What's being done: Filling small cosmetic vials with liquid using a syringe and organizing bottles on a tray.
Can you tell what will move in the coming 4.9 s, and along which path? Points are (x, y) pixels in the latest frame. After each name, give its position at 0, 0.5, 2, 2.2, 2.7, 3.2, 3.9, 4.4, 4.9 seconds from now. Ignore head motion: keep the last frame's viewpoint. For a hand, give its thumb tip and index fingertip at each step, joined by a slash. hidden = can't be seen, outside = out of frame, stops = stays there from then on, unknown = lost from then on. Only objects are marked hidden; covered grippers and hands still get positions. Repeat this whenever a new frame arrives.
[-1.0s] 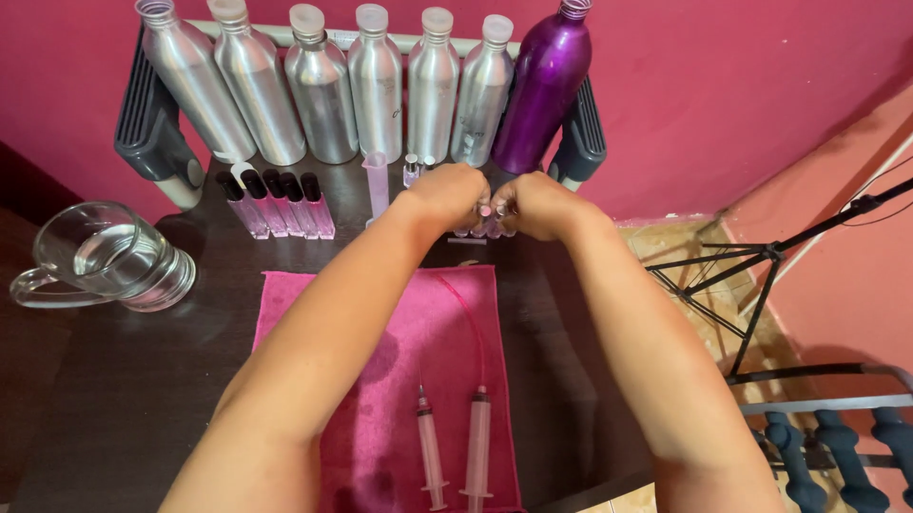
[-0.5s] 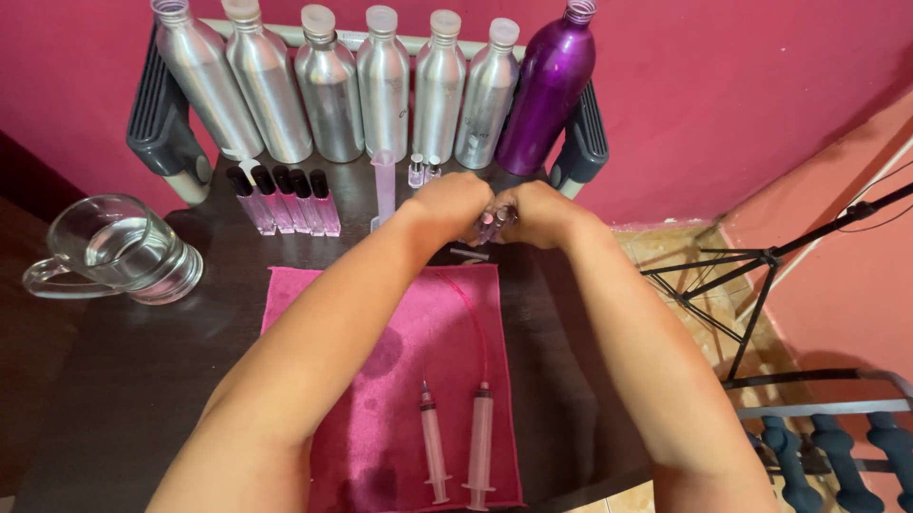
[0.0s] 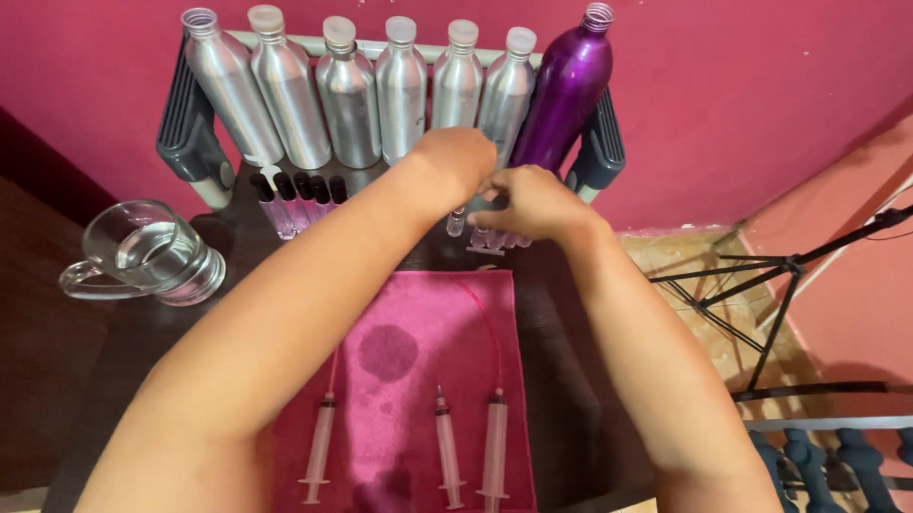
bunch of small pink-capped glass vials: (496, 237) (478, 241) (489, 238) (489, 239) (500, 243) (516, 232) (501, 231) stops
left hand: (466, 194)/(472, 184) (460, 170)/(467, 172) (443, 183)/(443, 187) (447, 186)/(444, 192) (454, 195)/(447, 202) (498, 218)/(494, 217) (473, 162)/(475, 173) (398, 194)/(408, 165) (400, 190)/(399, 175)
right hand: (471, 237)/(481, 211) (451, 239)/(465, 214) (447, 213)/(466, 206) (439, 229)/(458, 208) (457, 252)/(468, 230) (516, 251)/(510, 225) (526, 250)/(514, 212) (543, 261)/(557, 192) (542, 269)/(564, 194)

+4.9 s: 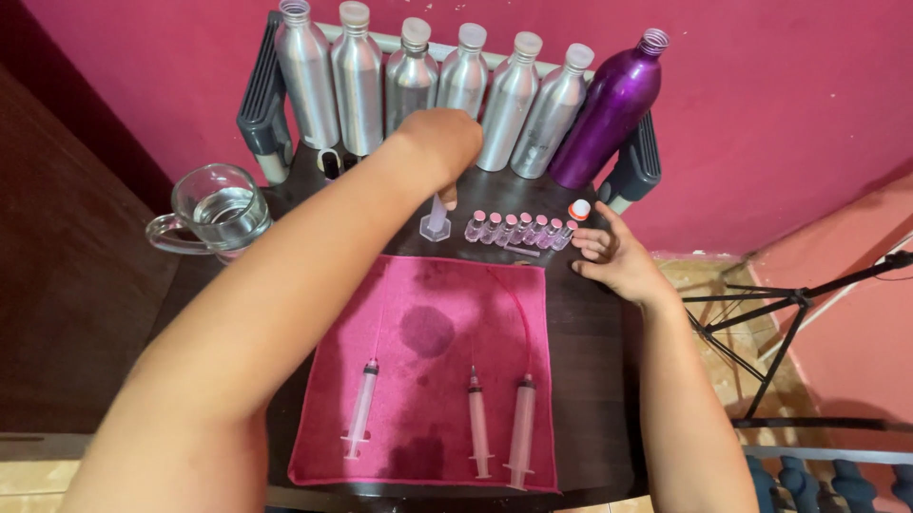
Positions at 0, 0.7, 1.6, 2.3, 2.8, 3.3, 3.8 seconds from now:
purple metal bottle: (609, 111) (609, 111) (609, 126) (611, 158) (618, 166) stops
small orange bottle with white cap: (579, 211) (580, 210) (597, 240) (602, 252) stops
left hand: (452, 183)/(454, 169) (592, 145)/(600, 81) (653, 70)/(643, 51) (660, 105)/(671, 35) (669, 117)/(685, 42) (576, 111)/(584, 51) (585, 83)/(567, 68)
right hand: (571, 273)/(597, 204) (575, 206)/(587, 191) (589, 243)/(597, 241) (594, 259)/(603, 254) (594, 254)/(602, 250) (592, 271)/(611, 231) (591, 267)/(607, 232)

